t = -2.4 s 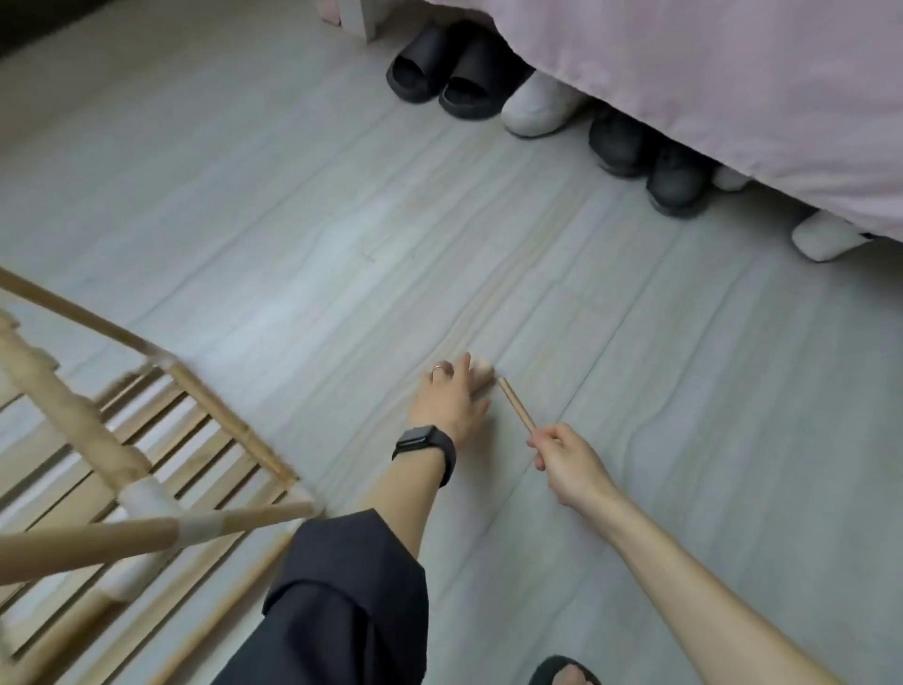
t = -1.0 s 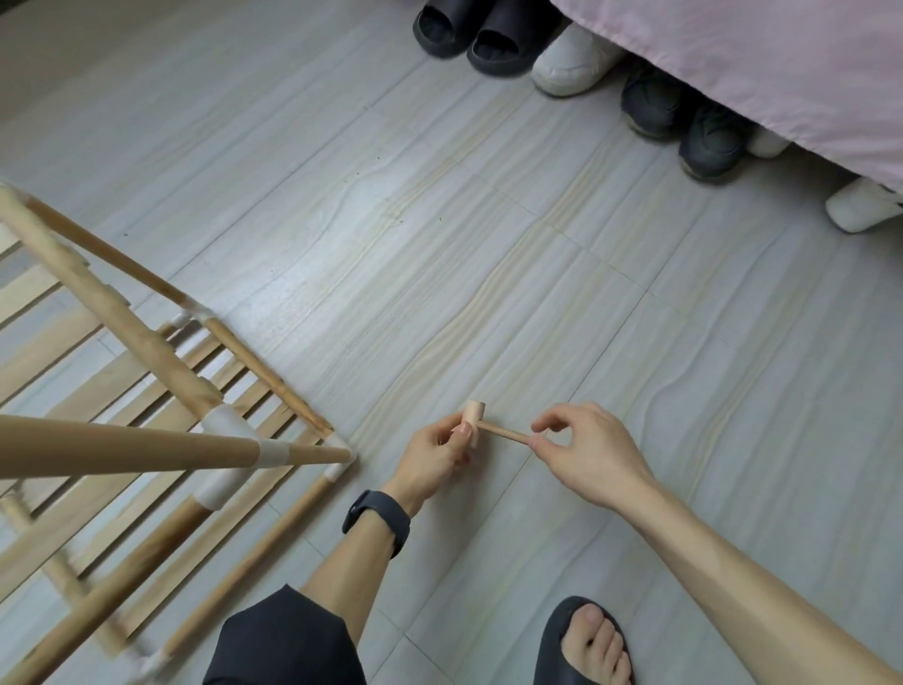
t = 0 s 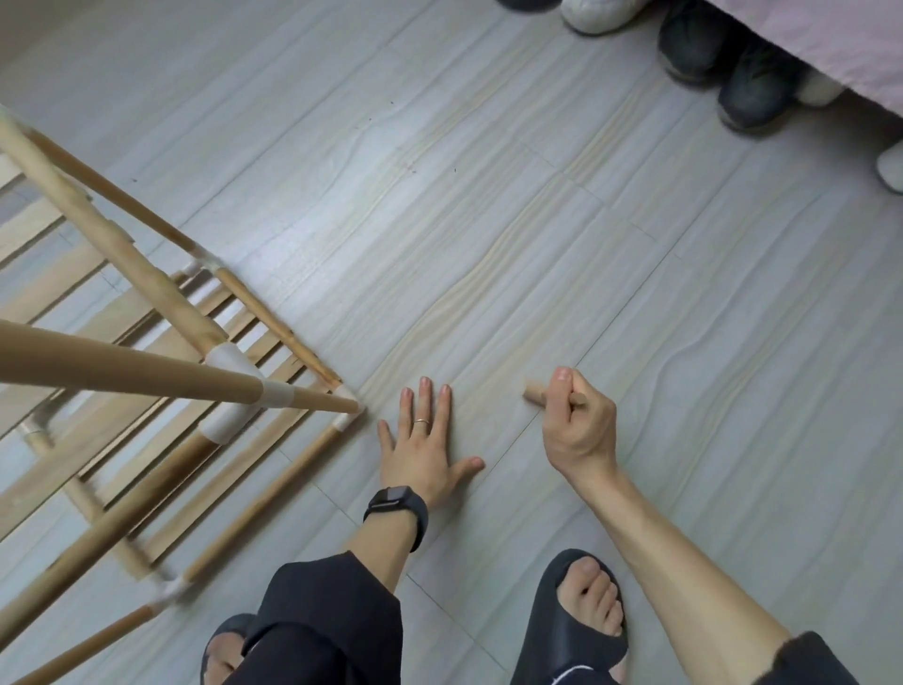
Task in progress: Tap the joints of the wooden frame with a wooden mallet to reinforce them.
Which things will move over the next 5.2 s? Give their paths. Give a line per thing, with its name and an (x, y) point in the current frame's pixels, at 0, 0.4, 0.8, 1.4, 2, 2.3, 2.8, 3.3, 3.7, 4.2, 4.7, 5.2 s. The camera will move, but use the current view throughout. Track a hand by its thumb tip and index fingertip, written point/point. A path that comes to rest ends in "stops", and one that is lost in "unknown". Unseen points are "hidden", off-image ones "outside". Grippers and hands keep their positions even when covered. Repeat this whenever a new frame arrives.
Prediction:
small wooden mallet: (540, 394) (557, 391) (509, 453) hidden hidden hidden hidden hidden hidden hidden hidden hidden
three-tier slatted wooden rack: (155, 403) (155, 403) (155, 403) (155, 403) outside outside outside outside outside outside outside hidden
left hand: (483, 456)/(442, 384) (459, 447)/(437, 391) (475, 487)/(478, 457) unknown
right hand: (561, 358)/(554, 402) (544, 367)/(549, 409) (621, 398)/(626, 437) unknown

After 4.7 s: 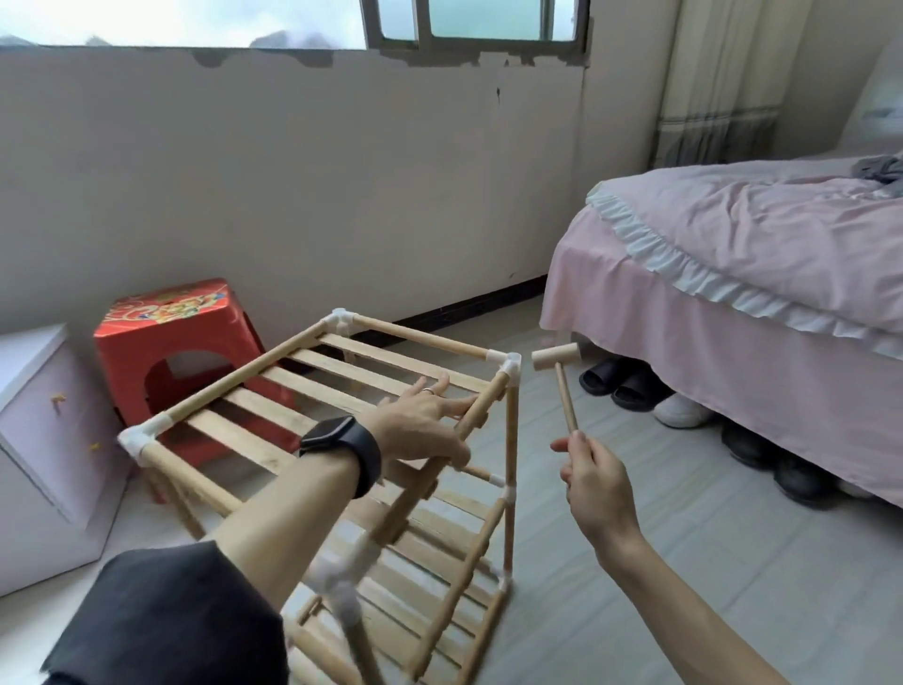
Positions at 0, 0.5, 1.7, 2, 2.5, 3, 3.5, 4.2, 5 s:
small wooden mallet: (564, 390) (532, 373) (515, 426) (530, 383) (533, 578) (550, 582) (526, 598) (552, 561) (523, 473)
three-tier slatted wooden rack: (360, 494) (351, 496) (341, 499) (340, 501) (352, 500) (374, 482) (362, 489) (403, 488) (476, 529)
left hand: (461, 463)/(490, 412) (416, 430)/(399, 419) (413, 438)/(403, 428) (411, 438)/(401, 429) (502, 450)/(483, 390) (515, 420)/(507, 418) (486, 418)/(464, 369) (437, 398)/(405, 434) (313, 503)/(328, 517)
right hand: (575, 430)/(549, 445) (603, 419)/(588, 434) (586, 443)/(580, 462) (587, 437)/(581, 465) (568, 604)/(547, 629) (559, 631)/(535, 649) (549, 641)/(527, 665) (565, 597)/(543, 625) (545, 501)/(548, 526)

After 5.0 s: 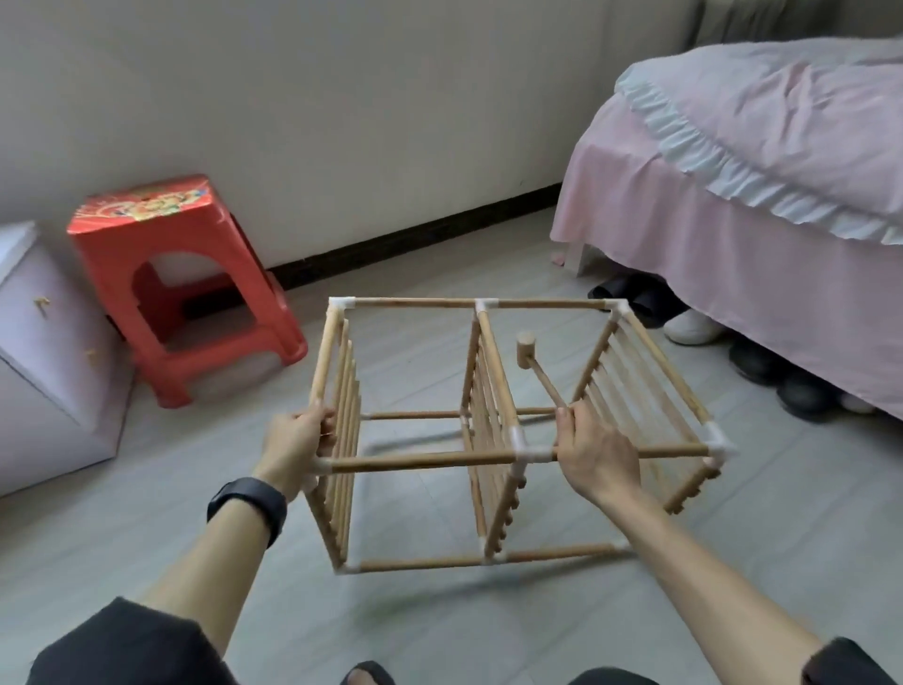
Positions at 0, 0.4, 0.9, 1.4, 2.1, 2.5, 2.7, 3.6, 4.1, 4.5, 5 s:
small wooden mallet: (542, 377) (556, 429) (574, 416) (557, 453) (519, 379) (487, 336) (488, 295) (484, 331) (624, 433) (641, 545) (673, 481)
three-tier slatted wooden rack: (491, 431) (493, 433) (492, 431) (491, 435) (469, 462) (471, 451) (469, 450) (468, 447) (393, 461) (397, 467) (390, 453)
left hand: (322, 402)/(338, 416) (399, 439)/(382, 415) (477, 470)/(467, 481) (473, 468)/(464, 476) (470, 420)/(445, 412) (474, 401)/(464, 385) (474, 401)/(464, 383) (469, 401)/(461, 382) (477, 421)/(450, 401) (550, 507)/(530, 542) (535, 471)/(529, 473)
right hand: (564, 405)/(565, 429) (600, 470)/(581, 482) (612, 464)/(609, 476) (601, 483)/(606, 503) (552, 397)/(558, 424) (514, 344)/(520, 360) (509, 328)/(513, 342) (509, 343)/(518, 360) (663, 474)/(654, 491) (696, 577)/(695, 607) (724, 540)/(703, 554)

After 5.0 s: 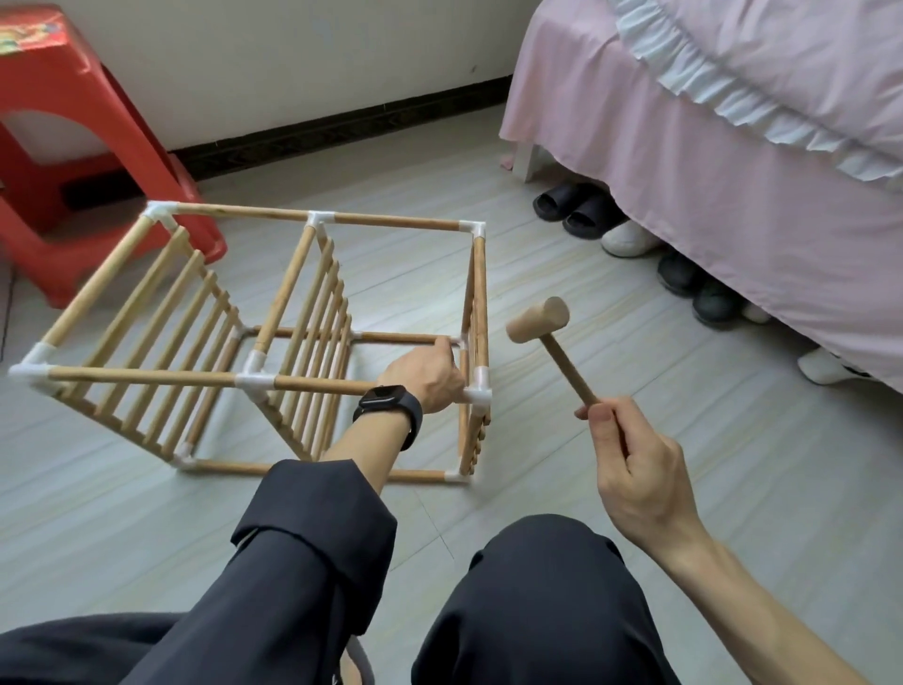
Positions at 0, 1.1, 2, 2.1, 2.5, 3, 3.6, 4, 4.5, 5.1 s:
small wooden mallet: (562, 360) (531, 338) (500, 281) (490, 261) (521, 237) (517, 249) (412, 303) (264, 404) (394, 169) (440, 196)
three-tier slatted wooden rack: (293, 343) (276, 349) (280, 343) (280, 342) (282, 342) (281, 342) (287, 361) (274, 373) (309, 372) (362, 355)
left hand: (447, 362)/(442, 365) (384, 422)/(386, 431) (464, 343)/(463, 344) (465, 343)/(464, 344) (464, 344)/(464, 344) (466, 342)/(464, 344) (270, 316)/(280, 312) (141, 388)/(142, 375) (226, 223)/(218, 219) (327, 237)/(315, 240)
right hand: (598, 409)/(581, 423) (558, 368)/(550, 389) (528, 297)/(523, 308) (521, 283)/(513, 290) (550, 268)/(538, 276) (540, 283)/(533, 290) (441, 333)/(427, 354) (305, 410)/(314, 441) (425, 190)/(429, 221) (463, 213)/(463, 233)

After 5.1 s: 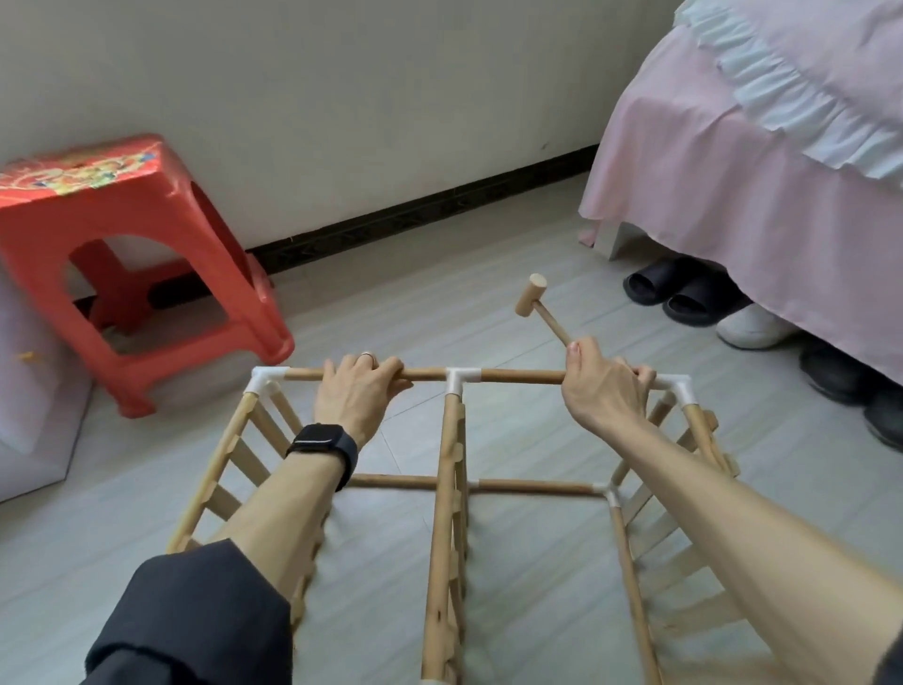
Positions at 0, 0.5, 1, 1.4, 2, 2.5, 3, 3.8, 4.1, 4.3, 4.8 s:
small wooden mallet: (549, 319) (533, 339) (464, 349) (457, 341) (478, 381) (311, 403) (273, 390) (265, 385) (298, 419) (274, 520) outside
three-tier slatted wooden rack: (449, 523) (447, 560) (445, 563) (445, 562) (441, 556) (403, 544) (391, 549) (383, 560) (408, 564) (400, 609) (399, 629)
left hand: (408, 373)/(393, 372) (482, 454)/(451, 436) (457, 468)/(447, 444) (455, 467)/(447, 444) (472, 448)/(450, 464) (228, 469)/(238, 499) (228, 497)/(239, 512) (228, 493)/(238, 506) (252, 450)/(258, 469) (183, 481)/(206, 491) (190, 664)/(193, 672)
right hand: (582, 342)/(579, 364) (567, 369)/(554, 389) (502, 370)/(501, 378) (495, 364)/(495, 377) (506, 398)/(508, 409) (345, 418)/(349, 436) (297, 395)/(318, 411) (293, 387)/(318, 401) (326, 434)/(344, 461) (317, 538)/(340, 570) outside

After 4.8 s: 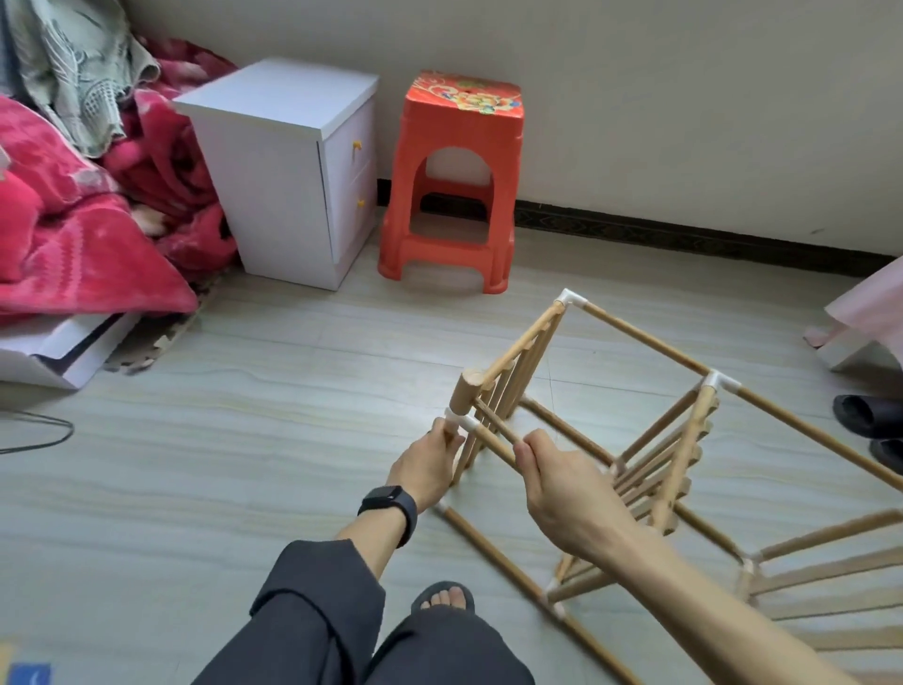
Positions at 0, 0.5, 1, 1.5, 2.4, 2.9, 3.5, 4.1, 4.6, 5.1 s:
small wooden mallet: (492, 417) (478, 419) (523, 389) (743, 549) (693, 601) (735, 605) outside outside outside outside
three-tier slatted wooden rack: (649, 480) (654, 479) (660, 488) (692, 527) (672, 503) (661, 498) (647, 489) (644, 454) (636, 455) (632, 440)
left hand: (458, 432)/(450, 438) (455, 434)/(447, 435) (457, 434)/(447, 434) (569, 501)/(586, 474) (604, 536)/(593, 534) (587, 524)/(579, 528) (741, 460)/(757, 414) (756, 479)/(815, 421) (751, 480)/(813, 422) (733, 436)/(796, 385)
right hand: (517, 440)/(528, 466) (502, 443)/(515, 468) (545, 413)/(551, 441) (778, 601)/(766, 643) (731, 649)/outside (769, 660)/outside outside outside outside outside

